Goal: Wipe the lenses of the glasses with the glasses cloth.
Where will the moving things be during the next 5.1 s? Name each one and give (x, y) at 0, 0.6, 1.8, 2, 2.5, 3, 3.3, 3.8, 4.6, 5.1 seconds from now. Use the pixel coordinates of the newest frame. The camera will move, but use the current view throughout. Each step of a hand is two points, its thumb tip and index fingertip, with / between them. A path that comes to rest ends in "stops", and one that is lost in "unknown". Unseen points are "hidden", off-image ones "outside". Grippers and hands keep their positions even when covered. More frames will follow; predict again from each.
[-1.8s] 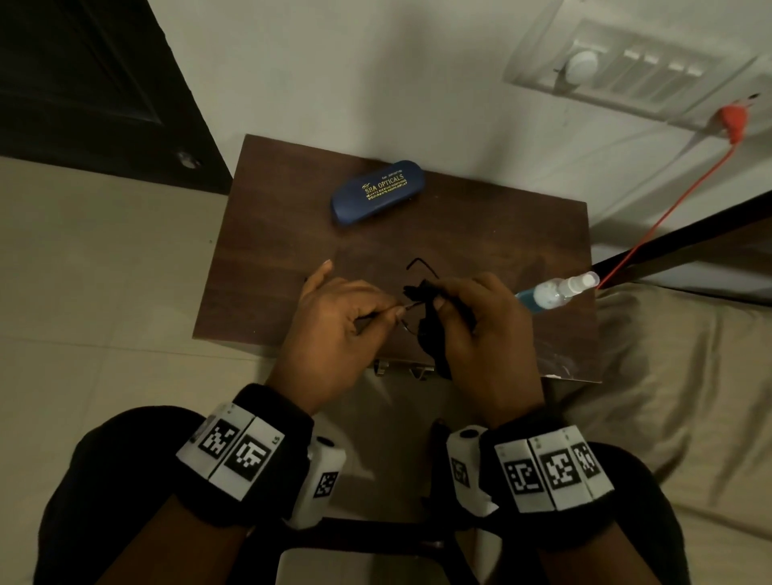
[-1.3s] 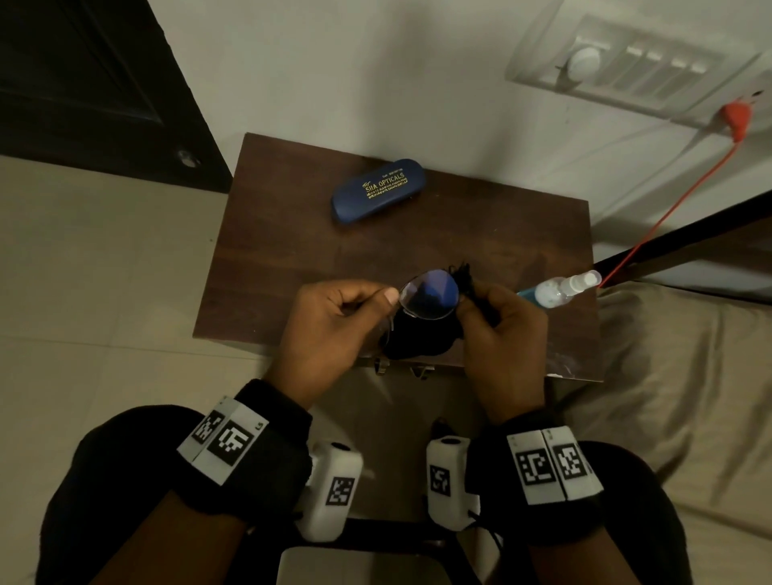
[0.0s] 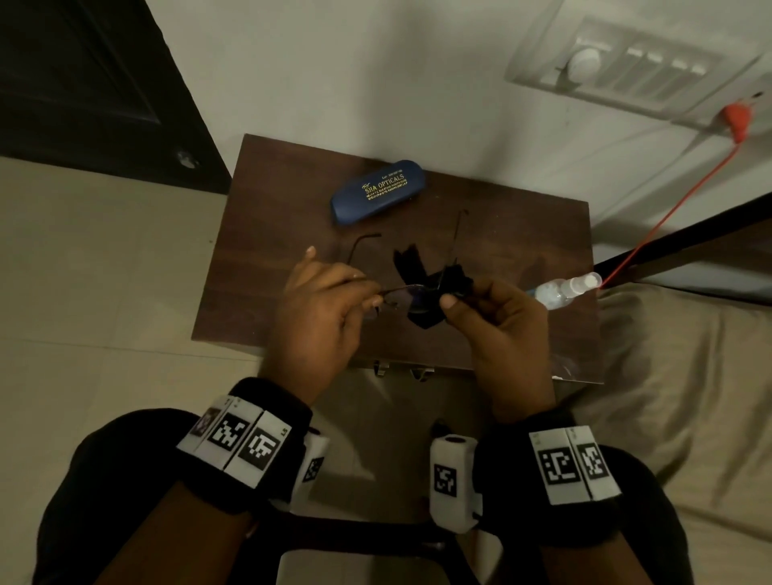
thin-framed glasses: (388, 293) (389, 302) (390, 305) (389, 315) (395, 326) (384, 313) (384, 319) (389, 311) (372, 279) (401, 295)
black glasses cloth: (429, 289) (419, 291) (412, 296) (450, 274) (415, 287) (410, 288) (460, 267) (403, 297) (419, 323) (417, 336)
left hand: (366, 297)/(379, 291) (397, 303)/(401, 299) (379, 313)/(401, 305) (378, 313)/(396, 314) (411, 319)/(414, 319) (394, 315)/(401, 319) (399, 311)/(402, 320) (387, 314)/(406, 316) (366, 284)/(374, 278) (400, 330)/(407, 315)
right hand: (445, 300)/(442, 286) (431, 302)/(434, 291) (429, 296)/(475, 258) (478, 269)/(524, 238) (438, 273)/(533, 227) (430, 276)/(518, 229) (485, 256)/(573, 232) (420, 286)/(503, 235) (447, 299)/(435, 288) (424, 286)/(411, 303)

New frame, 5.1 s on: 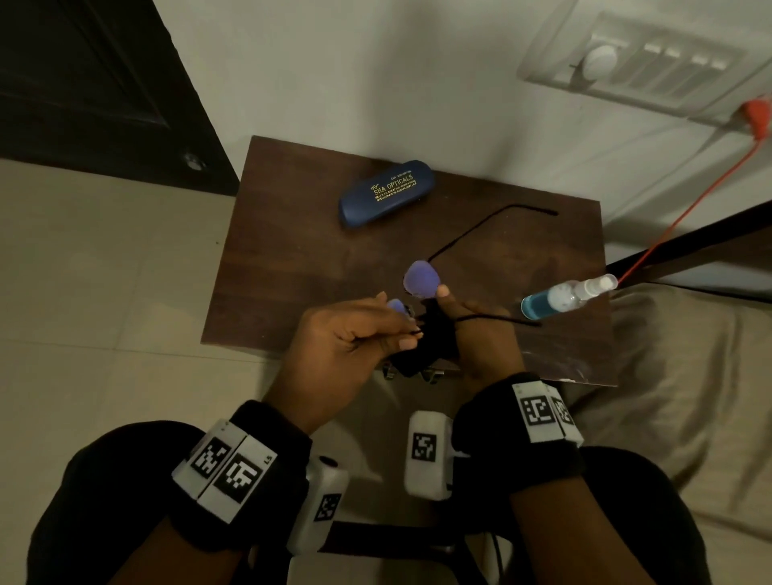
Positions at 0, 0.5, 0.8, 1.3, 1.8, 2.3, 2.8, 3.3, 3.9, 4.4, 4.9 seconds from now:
thin-framed glasses: (413, 299) (422, 322) (407, 310) (422, 315) (387, 330) (397, 335) (407, 348) (404, 345) (400, 345) (404, 334) (394, 341)
black glasses cloth: (428, 340) (434, 344) (435, 369) (446, 346) (432, 353) (459, 288) (429, 294) (440, 273) (458, 266) (423, 289) (444, 269)
left hand: (413, 335)/(421, 320) (414, 339)/(416, 335) (398, 315)/(404, 312) (369, 284)/(377, 288) (380, 312)/(368, 347) (386, 314)/(390, 344) (403, 326)/(397, 362) (397, 326)/(390, 367) (396, 324)/(394, 368) (402, 321)/(390, 362) (390, 320)/(385, 361)
right hand: (435, 288)/(423, 306) (438, 293)/(434, 311) (430, 307)/(422, 330) (450, 290)/(449, 319) (434, 293)/(429, 325) (458, 302)/(465, 276) (434, 300)/(471, 259) (449, 287)/(496, 245) (467, 283)/(525, 235) (426, 281)/(484, 245) (448, 272)/(490, 236)

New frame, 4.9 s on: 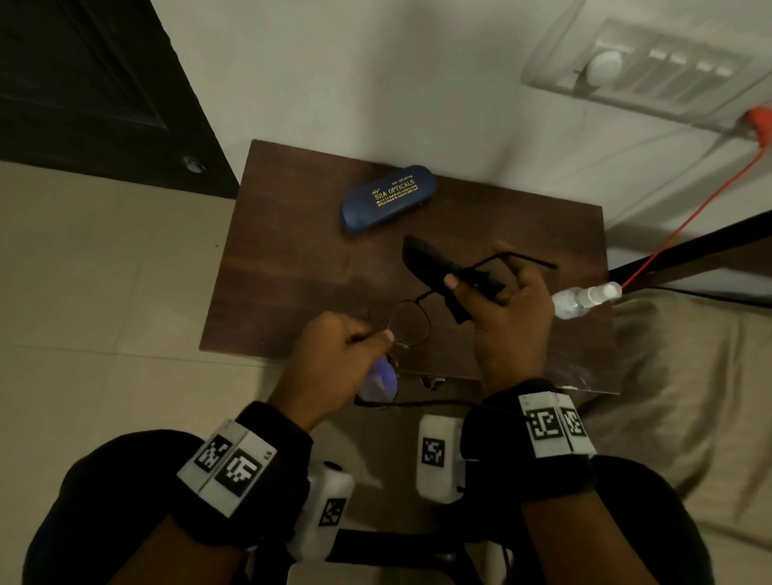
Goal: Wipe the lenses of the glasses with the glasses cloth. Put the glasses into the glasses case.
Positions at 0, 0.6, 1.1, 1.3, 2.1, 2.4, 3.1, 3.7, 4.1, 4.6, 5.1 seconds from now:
thin-framed glasses: (396, 350) (389, 364) (391, 377) (393, 379) (397, 383) (394, 390) (344, 336) (344, 319) (375, 329) (401, 324) (419, 348)
black glasses cloth: (446, 276) (481, 261) (478, 274) (428, 316) (443, 321) (480, 274) (458, 299) (440, 289) stops
left hand: (392, 328)/(387, 370) (384, 345)/(372, 372) (392, 366)/(385, 392) (399, 373)/(389, 394) (400, 379)/(390, 401) (395, 393)/(386, 410) (335, 338)/(344, 357) (340, 302)/(346, 317) (383, 305)/(388, 317) (341, 312)/(363, 314) (335, 314)/(365, 326)
right hand: (450, 280)/(493, 243) (491, 271)/(538, 233) (477, 292)/(507, 245) (437, 329)/(454, 271) (453, 330)/(482, 266) (484, 296)/(526, 234) (470, 301)/(474, 289) (468, 304)/(486, 283) (423, 300)/(414, 302) (489, 306)/(472, 316) (493, 319)/(476, 317)

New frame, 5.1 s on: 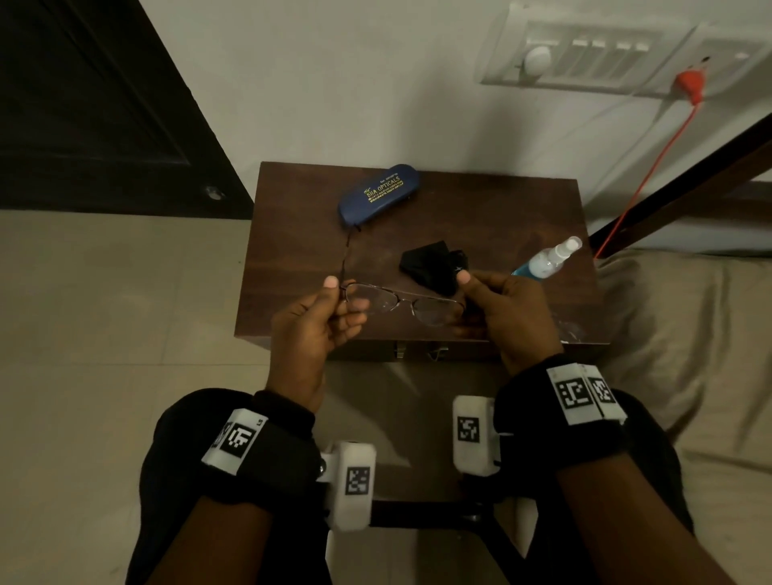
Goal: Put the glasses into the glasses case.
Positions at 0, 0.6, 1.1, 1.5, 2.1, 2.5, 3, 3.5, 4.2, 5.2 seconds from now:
thin-framed glasses: (404, 302) (410, 300) (418, 300) (417, 305) (417, 284) (422, 290) (410, 296) (366, 298) (344, 285) (349, 289)
left hand: (333, 279)/(358, 287) (340, 288)/(360, 302) (351, 295)/(362, 305) (355, 302)/(357, 287) (355, 307)/(359, 291) (358, 303)/(366, 290) (363, 309)/(363, 296) (319, 295)/(317, 289) (308, 284)/(312, 280) (314, 287)/(313, 279)
right hand: (461, 271)/(451, 274) (475, 267)/(461, 282) (472, 278)/(462, 268) (481, 275)/(478, 269) (471, 273)/(466, 274) (453, 283)/(461, 274) (461, 281)/(472, 246) (404, 300)/(407, 281) (379, 268)/(383, 293) (390, 283)/(399, 297)

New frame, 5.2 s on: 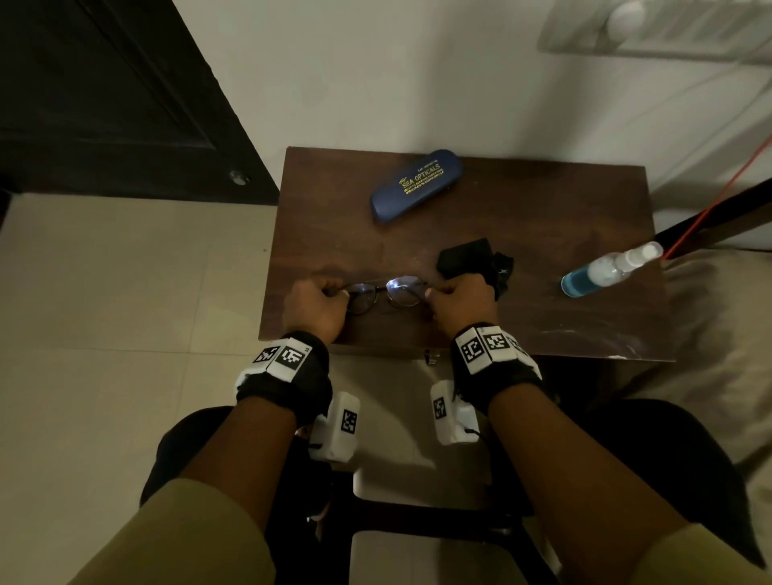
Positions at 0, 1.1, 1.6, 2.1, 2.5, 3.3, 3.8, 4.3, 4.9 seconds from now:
blue glasses case: (416, 185) (421, 179) (413, 185) (444, 300) (438, 331) (416, 331) (407, 302) (400, 263) (382, 233)
left hand: (344, 289)/(342, 279) (411, 227)/(383, 186) (403, 210)/(388, 184) (403, 284)/(398, 225) (433, 334)/(383, 265) (382, 368)/(382, 292) (373, 357)/(333, 262) (364, 315)/(338, 250) (350, 267)/(348, 235)
right hand: (426, 286)/(435, 301) (442, 194)/(444, 191) (446, 193)/(443, 179) (445, 314)/(429, 249) (448, 338)/(421, 303) (446, 289)/(409, 260) (440, 247)/(445, 211) (456, 279)/(452, 271) (433, 244)/(430, 234)

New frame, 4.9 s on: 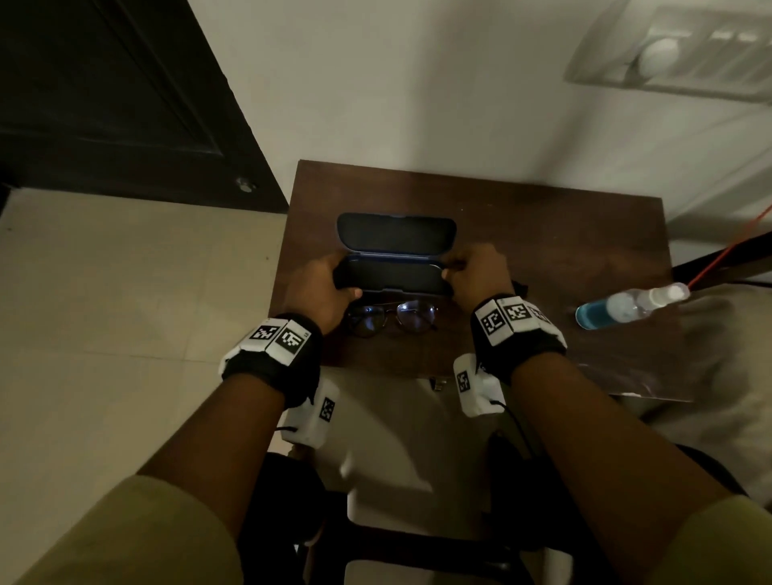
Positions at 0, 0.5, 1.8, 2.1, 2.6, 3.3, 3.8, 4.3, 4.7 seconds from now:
thin-framed glasses: (391, 316) (391, 316) (379, 336) (387, 315) (391, 261) (387, 272) (385, 270) (385, 270) hidden
blue glasses case: (394, 256) (384, 255) (387, 253) (387, 253) (387, 253) (387, 253) (386, 252) (388, 261) (383, 275)
left hand: (360, 288)/(358, 254) (357, 290)/(353, 259) (340, 335)/(336, 322) (343, 311)/(347, 304) (349, 260)/(353, 259) (346, 277)/(351, 273) (357, 288)/(347, 270) (351, 290)/(341, 270) (352, 295)/(335, 259)
right hand: (445, 269)/(442, 258) (429, 273)/(425, 270) (418, 327)/(417, 324) (435, 308)/(429, 303) (430, 251)/(427, 250) (431, 257)/(429, 263) (428, 239)/(436, 222) (418, 232)/(416, 246) (403, 295)/(400, 258)

